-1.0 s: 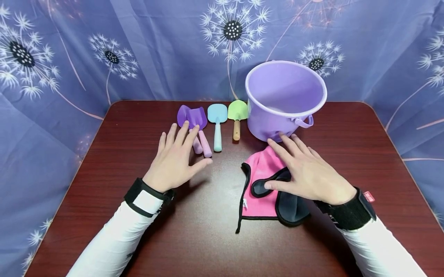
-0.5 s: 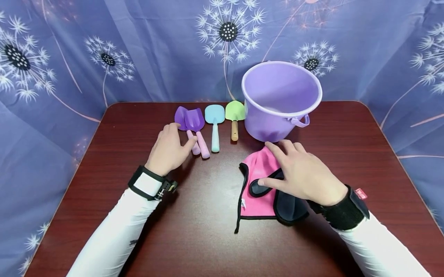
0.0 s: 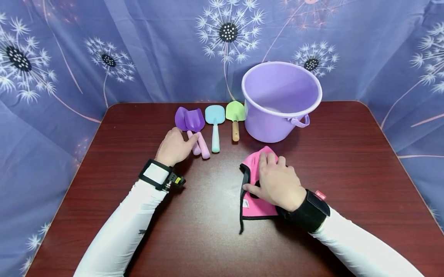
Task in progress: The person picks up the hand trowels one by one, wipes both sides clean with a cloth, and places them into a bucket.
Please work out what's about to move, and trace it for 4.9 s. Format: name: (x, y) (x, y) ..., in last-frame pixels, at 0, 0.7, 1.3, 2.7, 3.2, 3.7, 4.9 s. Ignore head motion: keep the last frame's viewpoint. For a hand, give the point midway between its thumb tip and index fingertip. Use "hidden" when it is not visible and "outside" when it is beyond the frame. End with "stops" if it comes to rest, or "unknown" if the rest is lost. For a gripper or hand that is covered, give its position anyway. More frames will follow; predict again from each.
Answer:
pointed purple trowel with pink handle: (187, 129) (188, 129) (181, 129) (178, 118) (196, 122) (212, 131) (227, 137)
pink cloth with black trim: (265, 185) (264, 186) (260, 187) (261, 171) (264, 164) (260, 159) (260, 148)
left hand: (193, 137) (192, 136) (185, 139) (173, 130) (185, 135) (200, 144) (214, 151)
right hand: (256, 171) (259, 171) (249, 175) (258, 157) (261, 152) (254, 149) (253, 133)

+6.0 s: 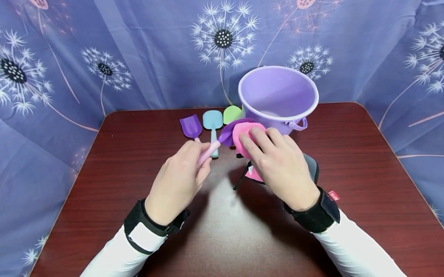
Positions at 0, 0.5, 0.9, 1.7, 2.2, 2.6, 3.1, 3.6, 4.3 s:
pink cloth with black trim: (258, 152) (250, 158) (251, 158) (266, 146) (263, 149) (252, 157) (247, 162) (256, 156) (266, 148)
right hand: (251, 140) (239, 151) (241, 152) (258, 132) (254, 138) (244, 151) (237, 159) (246, 148) (258, 134)

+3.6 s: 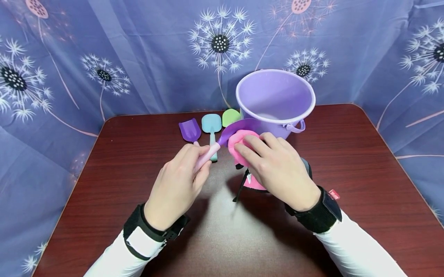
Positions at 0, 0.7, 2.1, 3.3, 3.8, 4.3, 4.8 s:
pointed purple trowel with pink handle: (223, 142) (222, 141) (224, 148) (219, 141) (217, 139) (205, 137) (204, 139)
pink cloth with black trim: (253, 158) (263, 151) (249, 159) (265, 147) (247, 162) (255, 163) (257, 164)
left hand: (210, 158) (211, 159) (215, 162) (210, 158) (207, 156) (194, 149) (196, 148)
right hand: (244, 150) (255, 137) (238, 153) (256, 135) (237, 157) (247, 156) (251, 156)

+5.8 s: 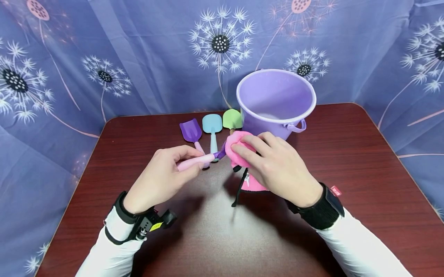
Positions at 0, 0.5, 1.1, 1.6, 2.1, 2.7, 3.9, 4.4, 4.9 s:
pink cloth with black trim: (250, 161) (259, 157) (254, 162) (246, 169) (250, 167) (257, 158) (247, 171) (242, 178) (246, 172)
right hand: (242, 154) (252, 144) (246, 151) (234, 161) (236, 159) (248, 146) (238, 161) (232, 169) (236, 162)

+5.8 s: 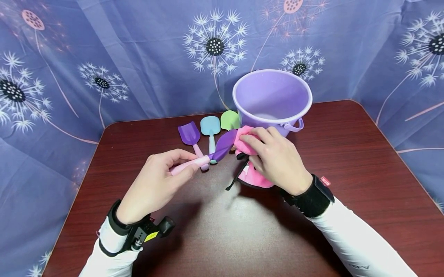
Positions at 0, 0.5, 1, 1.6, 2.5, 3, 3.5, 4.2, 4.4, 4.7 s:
pointed purple trowel with pink handle: (213, 156) (214, 157) (215, 155) (215, 157) (215, 159) (214, 158) (213, 156) (214, 152) (214, 149) (213, 142)
pink cloth with black trim: (255, 157) (251, 160) (244, 170) (241, 174) (254, 157) (256, 156) (251, 160) (244, 170) (245, 174) (248, 178)
left hand: (203, 165) (203, 165) (205, 165) (206, 166) (204, 167) (204, 167) (201, 166) (202, 163) (201, 161) (201, 154)
right hand: (247, 145) (243, 149) (235, 162) (230, 166) (248, 145) (250, 143) (244, 149) (233, 164) (233, 168) (238, 169)

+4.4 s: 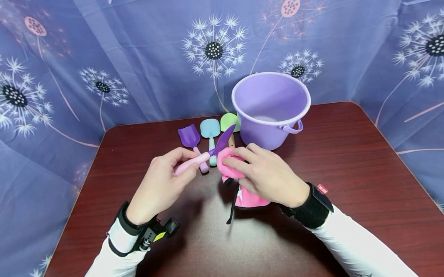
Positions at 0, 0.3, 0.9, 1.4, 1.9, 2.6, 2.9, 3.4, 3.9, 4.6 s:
pointed purple trowel with pink handle: (213, 152) (213, 144) (220, 110) (242, 93) (256, 101) (260, 115) (260, 117) (259, 119) stops
pink cloth with black trim: (244, 176) (247, 180) (251, 185) (252, 188) (253, 190) stops
left hand: (201, 163) (200, 156) (206, 121) (234, 98) (253, 96) (259, 108) (257, 111) (257, 112) (257, 113) (245, 83)
right hand: (232, 170) (237, 170) (244, 173) (243, 177) (244, 179) stops

